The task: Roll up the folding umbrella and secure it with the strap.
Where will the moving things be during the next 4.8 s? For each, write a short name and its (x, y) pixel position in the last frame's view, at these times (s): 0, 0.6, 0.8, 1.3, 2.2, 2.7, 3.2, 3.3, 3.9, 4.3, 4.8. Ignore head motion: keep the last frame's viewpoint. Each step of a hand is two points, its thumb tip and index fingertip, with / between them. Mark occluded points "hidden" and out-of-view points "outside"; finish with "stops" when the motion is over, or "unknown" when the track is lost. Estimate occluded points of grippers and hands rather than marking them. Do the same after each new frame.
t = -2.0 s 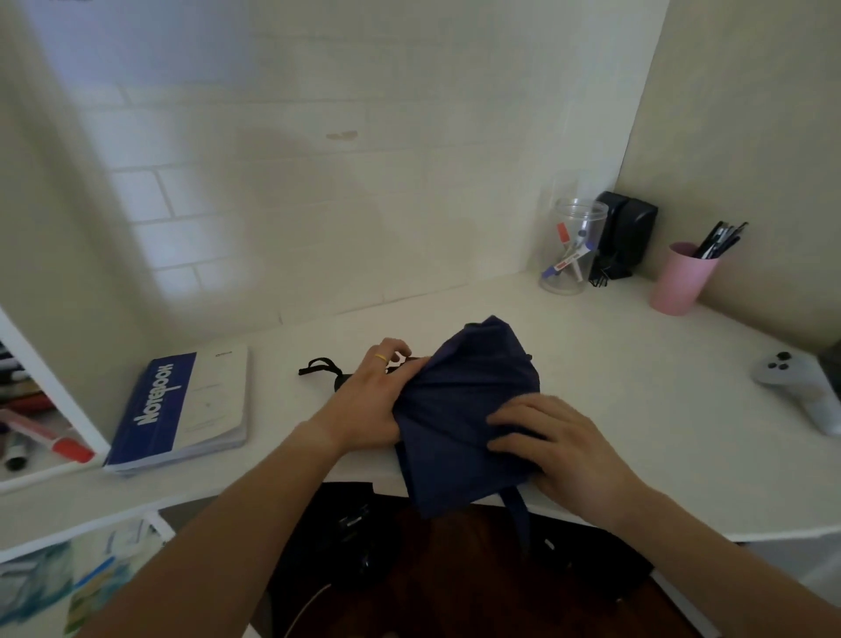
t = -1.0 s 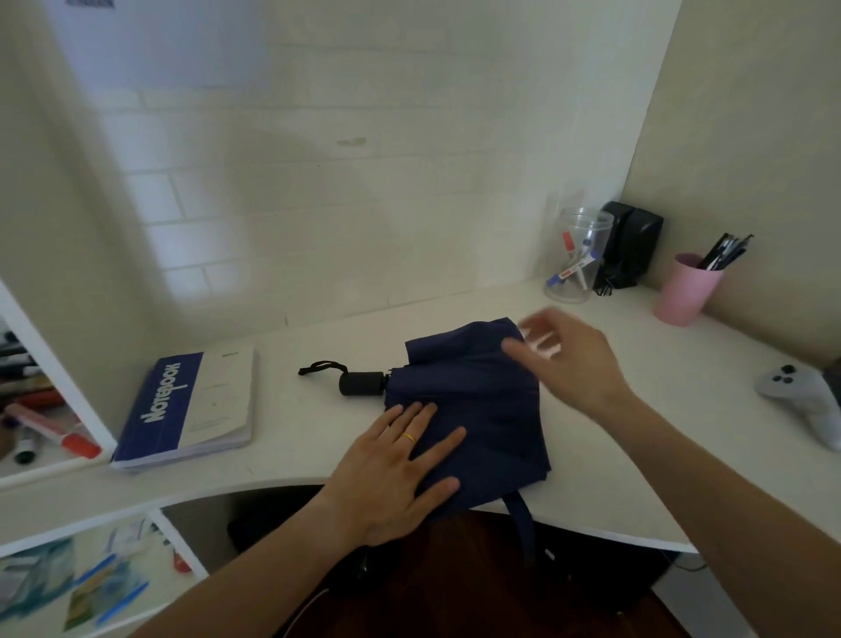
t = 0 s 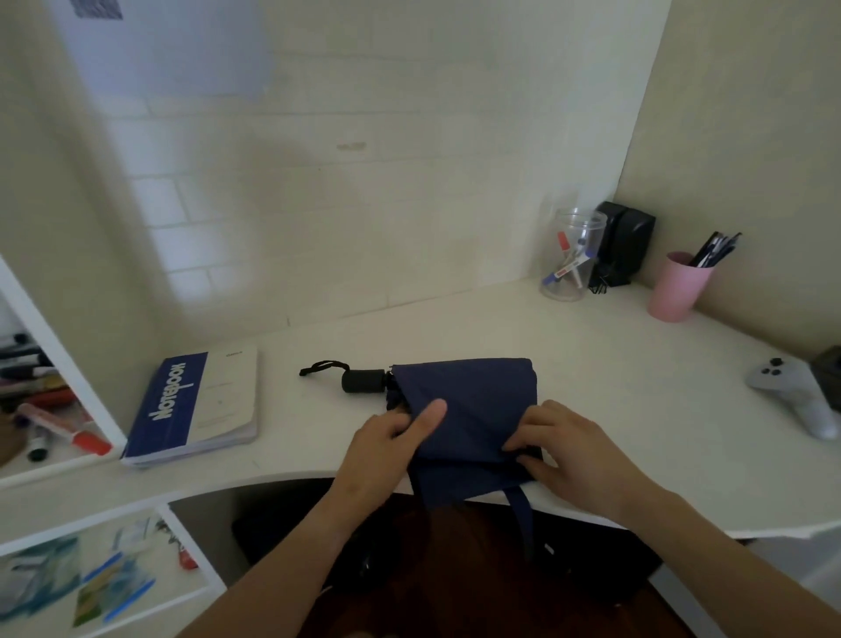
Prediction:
navy folding umbrella: (460, 401) (458, 398) (455, 398) (459, 398) (463, 405) (465, 408) (468, 426) (470, 426) (474, 426) (480, 408) (490, 407)
left hand: (447, 408)/(425, 449) (441, 446)/(458, 413) (440, 459)/(456, 417) (435, 468)/(453, 428) (477, 452)/(492, 412) (465, 469)/(491, 440) (452, 421)/(458, 379) (448, 416)/(455, 381) (474, 472)/(456, 377) (461, 403)/(463, 367) (454, 403)/(469, 360)
right hand: (521, 462)/(506, 455) (460, 405)/(445, 378) (466, 452)/(456, 402) (470, 467)/(457, 420) (495, 409)/(488, 389) (502, 396)/(481, 382) (500, 417)/(481, 391) (502, 433)/(485, 386) (538, 497)/(508, 382) (511, 406)/(507, 370) (529, 408)/(521, 385)

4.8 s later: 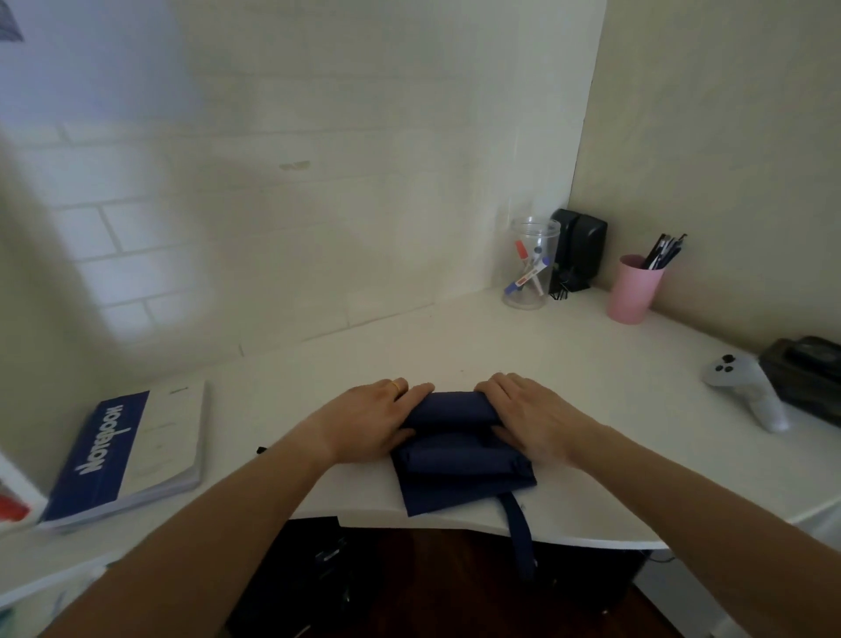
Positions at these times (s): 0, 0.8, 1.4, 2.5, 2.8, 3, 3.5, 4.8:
navy folding umbrella: (452, 428) (451, 436) (458, 431) (458, 442) (453, 447) (452, 456) (457, 455) (475, 378)
left hand: (414, 427)/(428, 380) (400, 440)/(420, 404) (443, 468)/(432, 458) (442, 498)/(453, 493) (437, 503)/(439, 499) (426, 472)/(435, 407) (445, 483)/(434, 427) (476, 401)/(457, 394)
right hand: (491, 426)/(482, 402) (497, 437)/(485, 412) (525, 442)/(512, 421) (508, 429)/(518, 416) (502, 455)/(490, 426) (502, 462)/(494, 434) (508, 462)/(499, 436) (505, 432)/(493, 436)

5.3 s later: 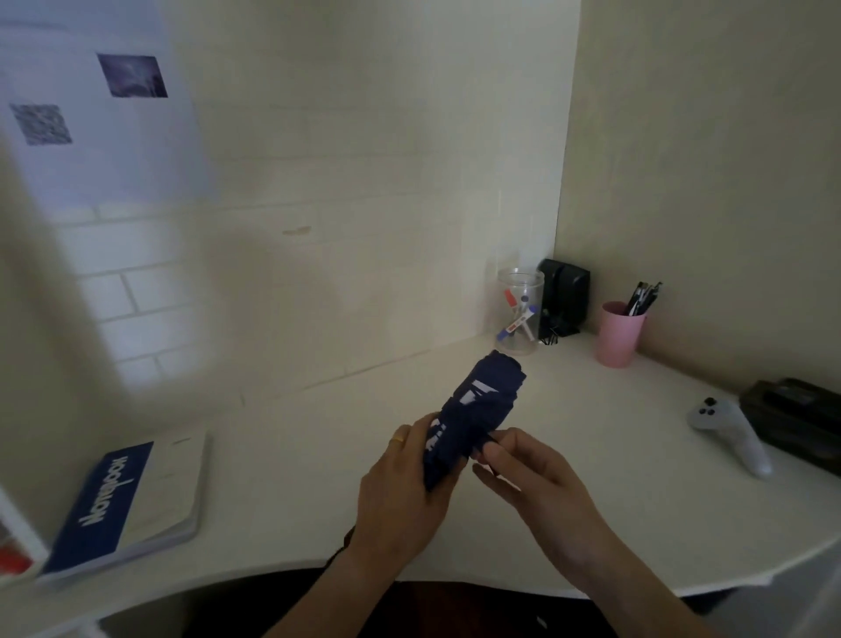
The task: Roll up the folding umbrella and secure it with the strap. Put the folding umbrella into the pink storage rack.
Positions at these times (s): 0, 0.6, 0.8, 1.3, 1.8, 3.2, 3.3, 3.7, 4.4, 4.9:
navy folding umbrella: (464, 424) (477, 425) (477, 420) (499, 411) (506, 413) (437, 432) (435, 429) (430, 421) (536, 480) (564, 504)
left hand: (465, 458)/(441, 415) (477, 461)/(461, 395) (470, 453)/(452, 387) (486, 479)/(450, 391) (479, 494)/(455, 400) (423, 333)/(419, 347) (425, 335)/(423, 344) (481, 395)/(471, 419) (458, 442)/(440, 481) (504, 514)/(511, 461)
right hand: (481, 447)/(497, 478) (513, 431)/(519, 460) (517, 429)/(520, 453) (529, 426)/(531, 454) (546, 429)/(529, 440) (488, 526)/(489, 494) (497, 518)/(479, 517) (511, 494)/(499, 506) (613, 515)/(605, 518) (679, 554)/(660, 512)

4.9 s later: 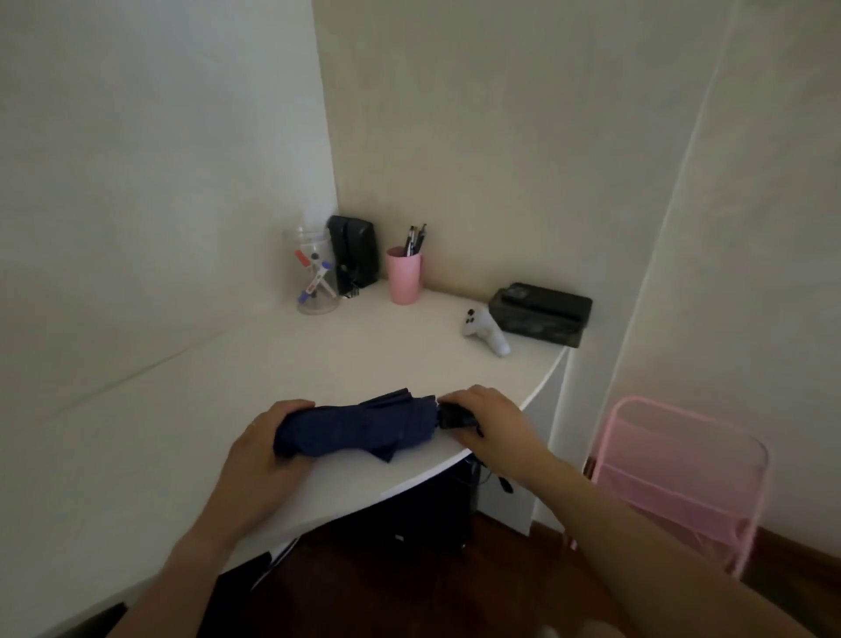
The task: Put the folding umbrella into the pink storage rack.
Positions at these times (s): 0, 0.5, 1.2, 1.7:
navy folding umbrella: (368, 426) (717, 441) (672, 476) (666, 484)
left hand: (317, 457)/(315, 408) (651, 438)/(672, 403) (643, 495)/(642, 457) (636, 478)/(635, 459)
right hand: (454, 428)/(439, 403) (802, 491)/(793, 458) (703, 509)/(709, 489) (707, 504)/(707, 492)

